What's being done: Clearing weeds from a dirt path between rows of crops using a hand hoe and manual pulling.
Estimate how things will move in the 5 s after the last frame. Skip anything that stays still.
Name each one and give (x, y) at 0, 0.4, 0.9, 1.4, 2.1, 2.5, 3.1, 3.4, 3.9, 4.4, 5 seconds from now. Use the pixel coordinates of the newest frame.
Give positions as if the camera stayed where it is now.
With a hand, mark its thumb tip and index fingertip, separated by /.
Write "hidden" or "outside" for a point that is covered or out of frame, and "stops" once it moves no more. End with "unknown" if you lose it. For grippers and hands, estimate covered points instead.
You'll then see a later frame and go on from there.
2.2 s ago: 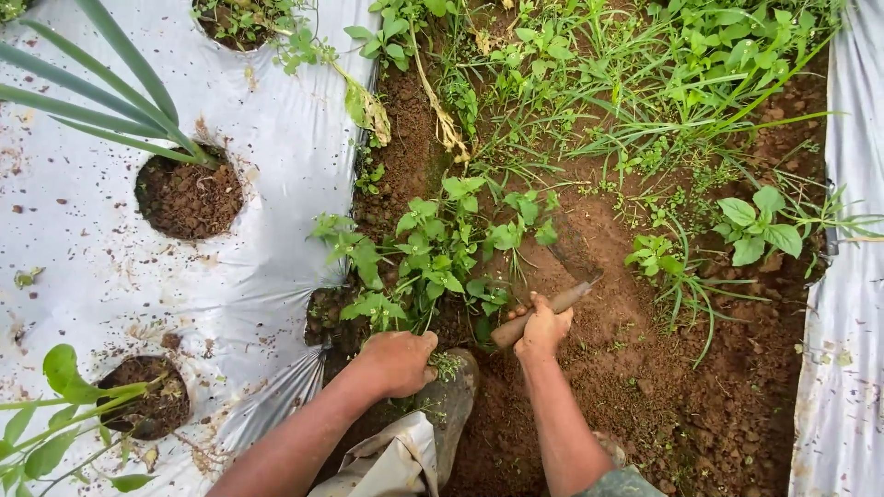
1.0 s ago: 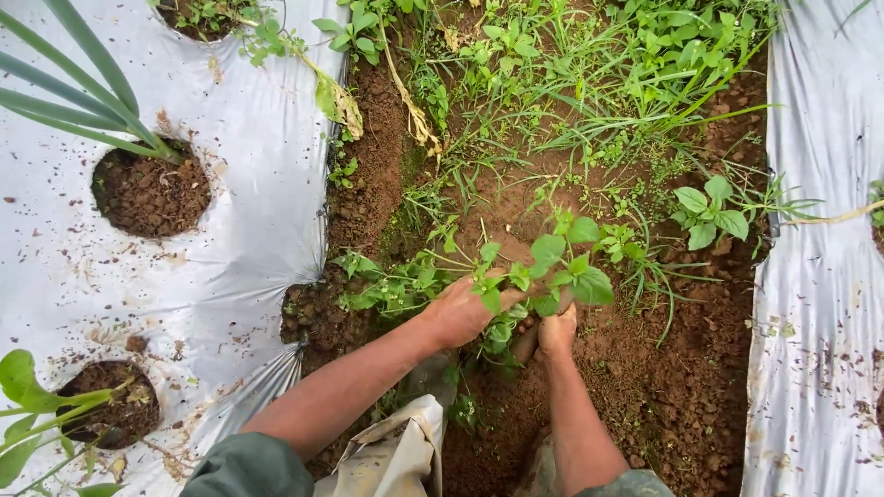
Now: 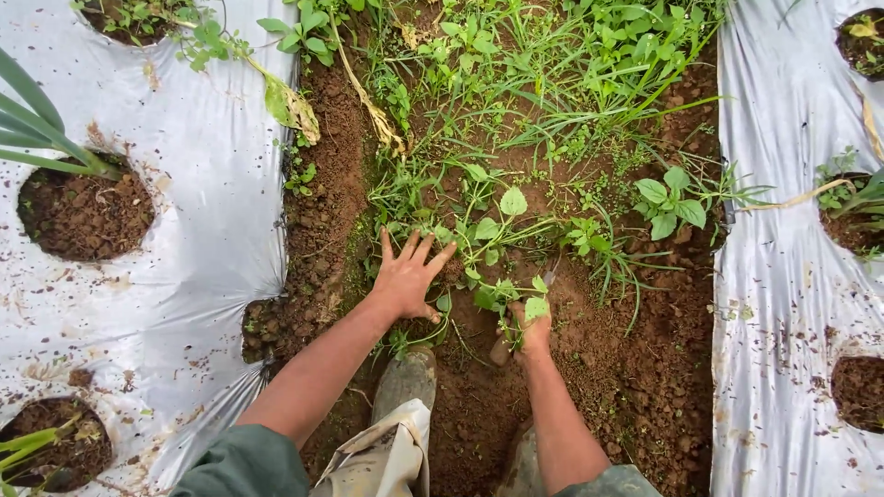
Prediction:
hand hoe with wooden handle: (539, 295) (530, 293) (530, 295) (530, 295) (530, 295) (530, 295) (530, 295) (540, 285) (520, 272) (410, 220) (406, 244)
bunch of leafy weeds with root clod: (472, 255) (459, 269) (460, 276) (458, 289) (444, 333) (422, 309) (405, 318) (400, 308) (355, 337) (310, 339) (306, 347)
left hand: (437, 322)/(456, 245) (423, 301)/(435, 299) (425, 307)/(438, 296) (467, 338)/(460, 306) (479, 334)/(430, 291) (442, 279)/(398, 264) (416, 277)/(429, 242) (415, 242)/(405, 247) (411, 314)/(407, 315) (347, 321)/(348, 322) (343, 331)/(345, 331)
right hand: (527, 304)/(527, 302) (514, 312)/(530, 309) (570, 310)/(598, 296) (458, 339)/(470, 280) (486, 311)/(474, 288) (485, 281)/(476, 286) (515, 285)/(518, 284) (538, 298)/(560, 299) (495, 277)/(501, 283) (394, 237)/(401, 238) (392, 263)/(400, 261)

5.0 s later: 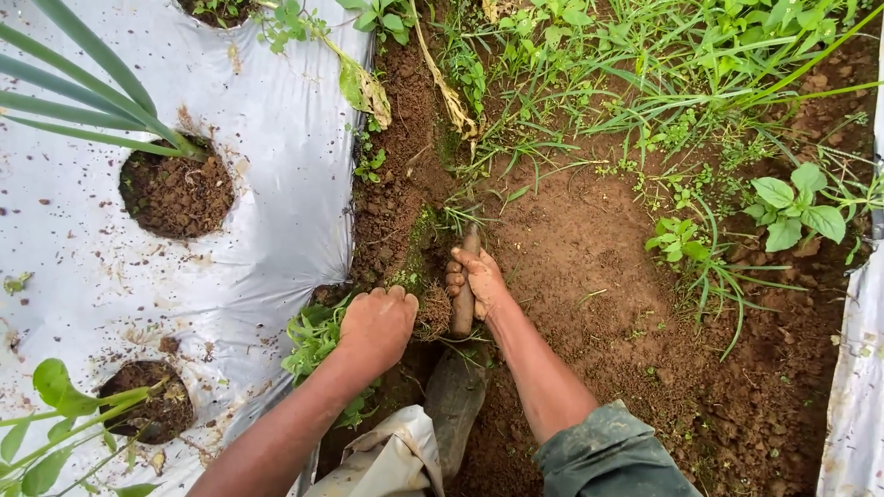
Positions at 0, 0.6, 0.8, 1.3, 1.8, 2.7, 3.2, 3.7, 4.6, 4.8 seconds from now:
hand hoe with wooden handle: (470, 240) (465, 266) (467, 273) (479, 303) (491, 305) (618, 308) (635, 335) stops
bunch of leafy weeds with root clod: (362, 331) (359, 336) (359, 336) (357, 335) (358, 334) (443, 282) (438, 273) (429, 279) (474, 254) (469, 240)
left hand: (398, 318)/(400, 318) (397, 322)/(397, 318) (397, 322)/(398, 318) (392, 324)/(393, 317) (393, 321)/(394, 316) (506, 300)/(500, 300) (491, 298)/(488, 259) (458, 293)/(476, 283) (543, 272)/(543, 272) (503, 245)/(512, 234)
right hand: (451, 252)/(460, 251) (442, 265)/(452, 269) (446, 275)/(455, 279) (456, 307)/(465, 314) (470, 308)/(478, 312) (575, 321)/(602, 322) (606, 329)/(636, 343) (606, 328)/(634, 342) (606, 331)/(620, 336) (605, 332)/(617, 335)

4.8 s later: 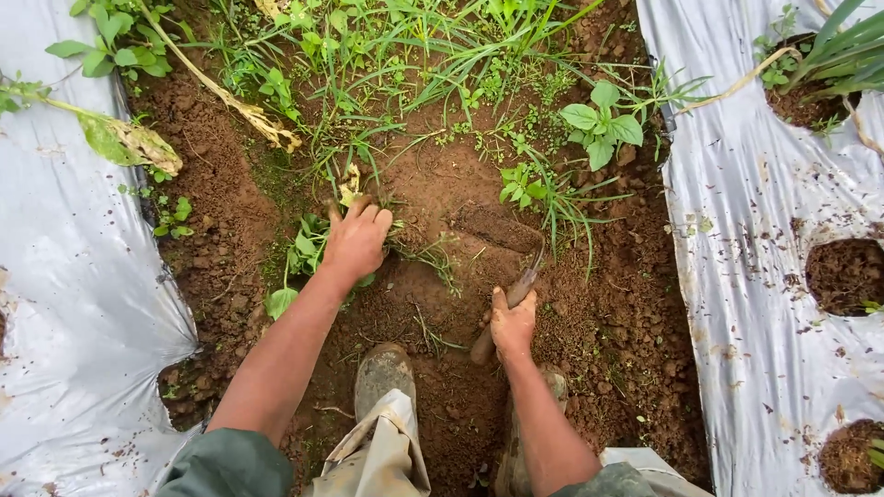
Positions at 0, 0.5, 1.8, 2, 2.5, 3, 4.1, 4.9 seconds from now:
hand hoe with wooden handle: (524, 282) (520, 286) hidden hidden hidden hidden hidden (543, 356)
bunch of leafy weeds with root clod: (343, 251) (405, 246) outside outside outside outside outside outside
left hand: (379, 245)/(383, 231) (421, 229)/(401, 196) (777, 372)/(777, 299) outside outside outside outside outside
right hand: (501, 291)/(514, 288) (499, 292)/(508, 293) outside outside outside outside outside outside

